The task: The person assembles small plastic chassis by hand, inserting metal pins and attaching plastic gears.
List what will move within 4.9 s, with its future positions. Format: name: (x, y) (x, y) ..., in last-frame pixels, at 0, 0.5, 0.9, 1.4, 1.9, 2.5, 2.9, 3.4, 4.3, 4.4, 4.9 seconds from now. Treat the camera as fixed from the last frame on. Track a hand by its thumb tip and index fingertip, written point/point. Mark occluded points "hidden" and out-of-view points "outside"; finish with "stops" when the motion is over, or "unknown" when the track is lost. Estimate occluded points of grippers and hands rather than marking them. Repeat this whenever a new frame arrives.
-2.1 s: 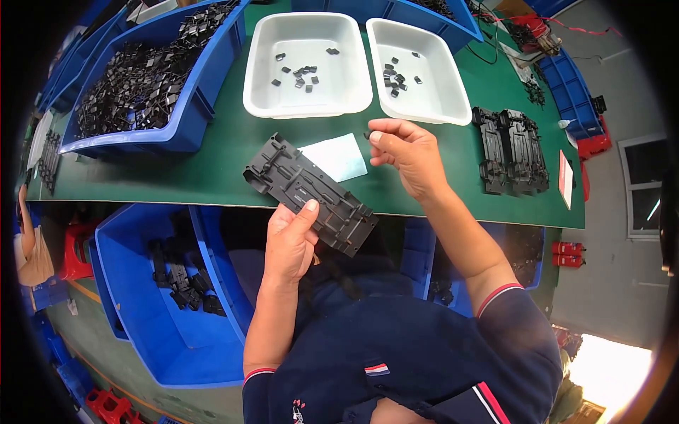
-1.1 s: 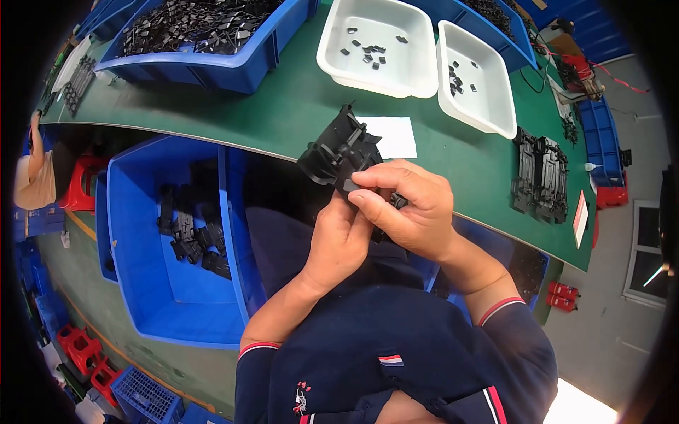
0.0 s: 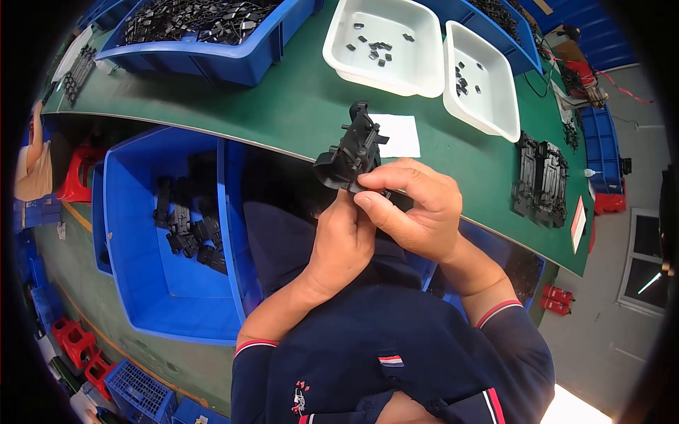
black plastic chassis: (356, 159) (358, 158) (357, 159) (359, 159) (359, 161) (365, 197) (397, 218) (444, 200) (555, 196) (555, 195) (553, 188)
left hand: (368, 205)/(369, 186) (368, 203)/(370, 192) (367, 205)/(368, 196) (372, 212)/(371, 202) (374, 215)/(372, 204) (382, 215)/(388, 193) (417, 226)/(424, 210) (465, 223)/(461, 207) unknown
right hand: (364, 198)/(369, 181) (366, 197)/(369, 179) (362, 197)/(370, 179) (361, 194)/(367, 180) (361, 189)/(362, 183) (412, 178)/(423, 160) (444, 198)/(433, 185) (495, 203)/(486, 205) (567, 187)/(565, 188) (568, 188)/(565, 188) (566, 179)/(565, 182)

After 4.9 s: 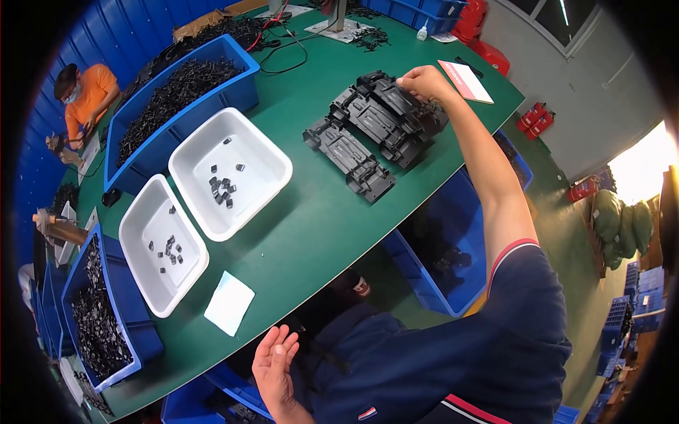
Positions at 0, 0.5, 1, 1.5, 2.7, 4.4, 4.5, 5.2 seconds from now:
black plastic chassis: (405, 104) (391, 115) stops
black plastic chassis: hidden hidden (281, 415) (291, 399) (256, 382) (223, 382) (222, 378) (230, 330)
small black plastic piece: hidden hidden hidden hidden (225, 362) (246, 329) (245, 318) (235, 278)
left hand: (279, 343)/(274, 328) (253, 369)/(248, 355) outside (289, 388)/(296, 409) (251, 402)/(254, 375) (226, 385)/(214, 370) (225, 383)/(213, 369) (223, 343)/(223, 321)
right hand: (402, 83)/(406, 84) (265, 146)/(263, 136) (261, 131)/(257, 129) (316, 90)/(313, 82) (224, 359)/(220, 355) (250, 329)/(245, 325) (250, 317)/(244, 313) (242, 272)/(230, 273)

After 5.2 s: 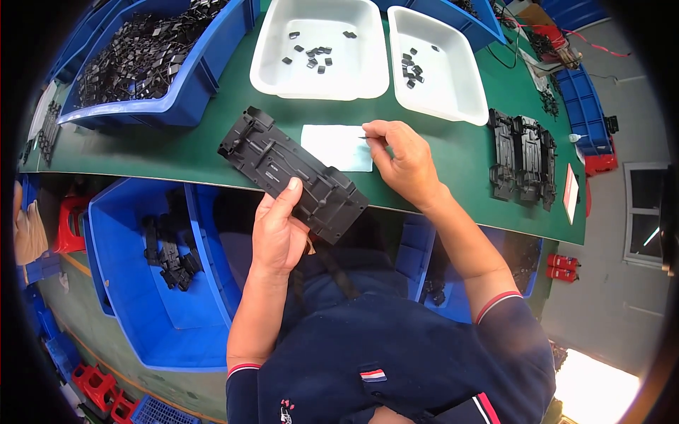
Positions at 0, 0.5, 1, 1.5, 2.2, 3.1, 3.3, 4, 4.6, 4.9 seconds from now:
black plastic chassis: (293, 174) (293, 175) (292, 174) (268, 183) (251, 203) (258, 220) (264, 231) (279, 239) (255, 198) (269, 184)
small black plastic piece: (365, 137) (375, 131) (385, 126) (361, 176) (343, 186) (344, 187) (343, 187) (343, 189) hidden hidden
left hand: (293, 179)/(304, 160) (294, 178)/(304, 160) (292, 176)/(305, 161) (280, 189)/(284, 162) (292, 209)/(294, 178) (306, 221)/(302, 187) (312, 224)/(298, 190) (320, 229)/(314, 193) (288, 209)/(281, 175) (286, 202)/(284, 169)
right hand: (375, 138)/(371, 128) (371, 147)/(354, 133) (394, 129)/(392, 117) (370, 179)/(365, 168) (351, 188)/(353, 178) (351, 189)/(355, 182) (351, 191)/(354, 182) (350, 192)/(354, 184) (382, 146)/(382, 134) (424, 80)/(429, 78)

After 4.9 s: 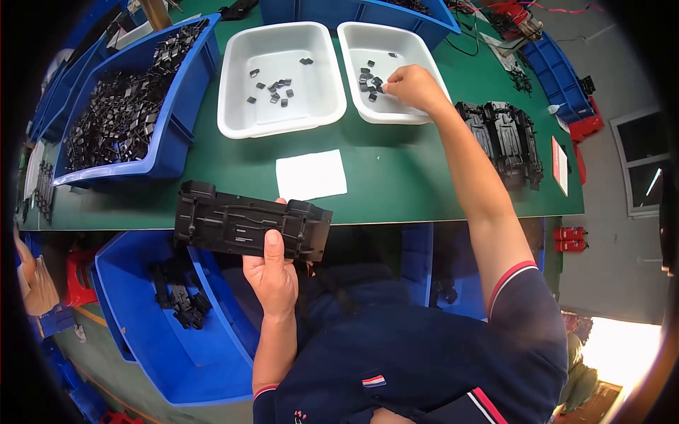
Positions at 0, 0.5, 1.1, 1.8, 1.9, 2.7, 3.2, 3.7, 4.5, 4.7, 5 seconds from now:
black plastic chassis: (253, 223) (261, 213) (276, 208) (270, 211) (269, 211) (257, 217) (259, 216) stops
small black plastic piece: hidden (379, 98) (336, 163) (330, 248) (331, 249) stops
left hand: (271, 236)/(264, 206) (278, 223)/(279, 199) (288, 212)/(291, 195) (281, 212)/(289, 197) (281, 212)/(288, 198) (287, 228)/(298, 212) (290, 229)/(297, 206) (295, 231)/(294, 200) stops
right hand: (386, 90)/(391, 87) (385, 101)/(382, 98) (341, 162)/(339, 157) (345, 251)/(335, 247) (343, 254)/(333, 252) (341, 260)/(337, 257) (345, 258)/(338, 254) (350, 258)/(337, 253) stops

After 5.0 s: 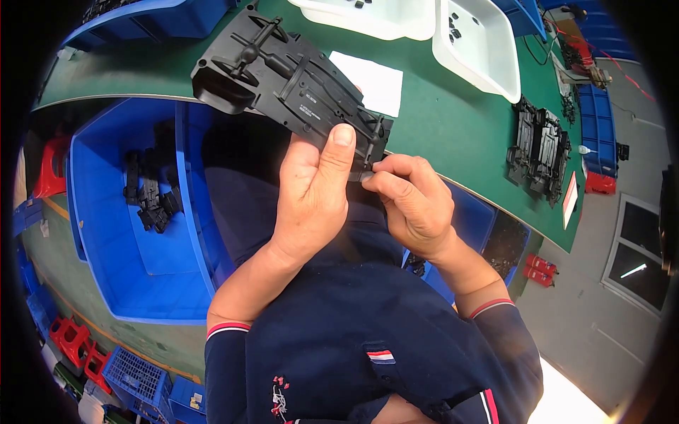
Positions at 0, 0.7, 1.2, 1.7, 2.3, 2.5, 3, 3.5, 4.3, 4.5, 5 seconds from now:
black plastic chassis: (303, 98) (292, 95) (288, 94) (287, 99) (324, 106) (323, 107) (323, 106) (325, 120) (337, 136) (339, 136) (345, 136)
small black plastic piece: hidden hidden hidden outside (393, 78) (400, 75) (417, 67) (389, 96) (373, 96) (375, 97) (379, 98)
left hand: (343, 131)/(349, 97) (327, 120)/(335, 93) (305, 113)/(320, 90) (298, 120)/(312, 98) (329, 118)/(340, 98) (327, 119)/(338, 98) (331, 118)/(342, 101) (351, 161)/(359, 135) (363, 185)/(366, 183) (366, 185)/(368, 183) (365, 182)/(369, 171)
right hand: (382, 187)/(375, 177) (372, 174)/(375, 162) (401, 13)/(402, 8) outside (405, 85)/(399, 70) (401, 89)/(387, 69) (424, 73)/(422, 61) (398, 108)/(400, 88) (380, 117)/(392, 99) (382, 117)/(395, 100) (388, 117)/(398, 102)

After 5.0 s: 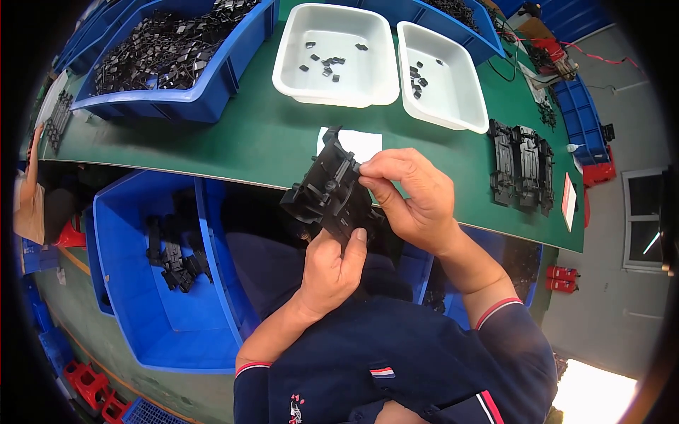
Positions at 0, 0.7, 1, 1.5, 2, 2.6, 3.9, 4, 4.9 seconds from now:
black plastic chassis: (339, 199) (341, 197) (339, 196) (316, 191) (305, 188) (323, 180) (320, 180) (320, 182) (303, 188)
small black plastic piece: hidden hidden hidden hidden hidden (379, 144) (373, 150) (362, 159) (303, 218)
left hand: (361, 233)/(363, 224) (358, 236)/(362, 222) (358, 232)/(361, 231) (338, 218)/(343, 190) (318, 211)/(332, 183) (328, 192)/(338, 174) (341, 198)/(346, 180) (346, 204)/(351, 182) (334, 229)/(333, 224)
right hand: (367, 181)/(370, 169) (372, 171)/(370, 165) (366, 168)/(364, 163) (375, 82)/(374, 77) (343, 79)/(345, 75) (387, 147)/(383, 138) (380, 153)/(376, 140) (369, 165)/(365, 150) (314, 218)/(312, 208)

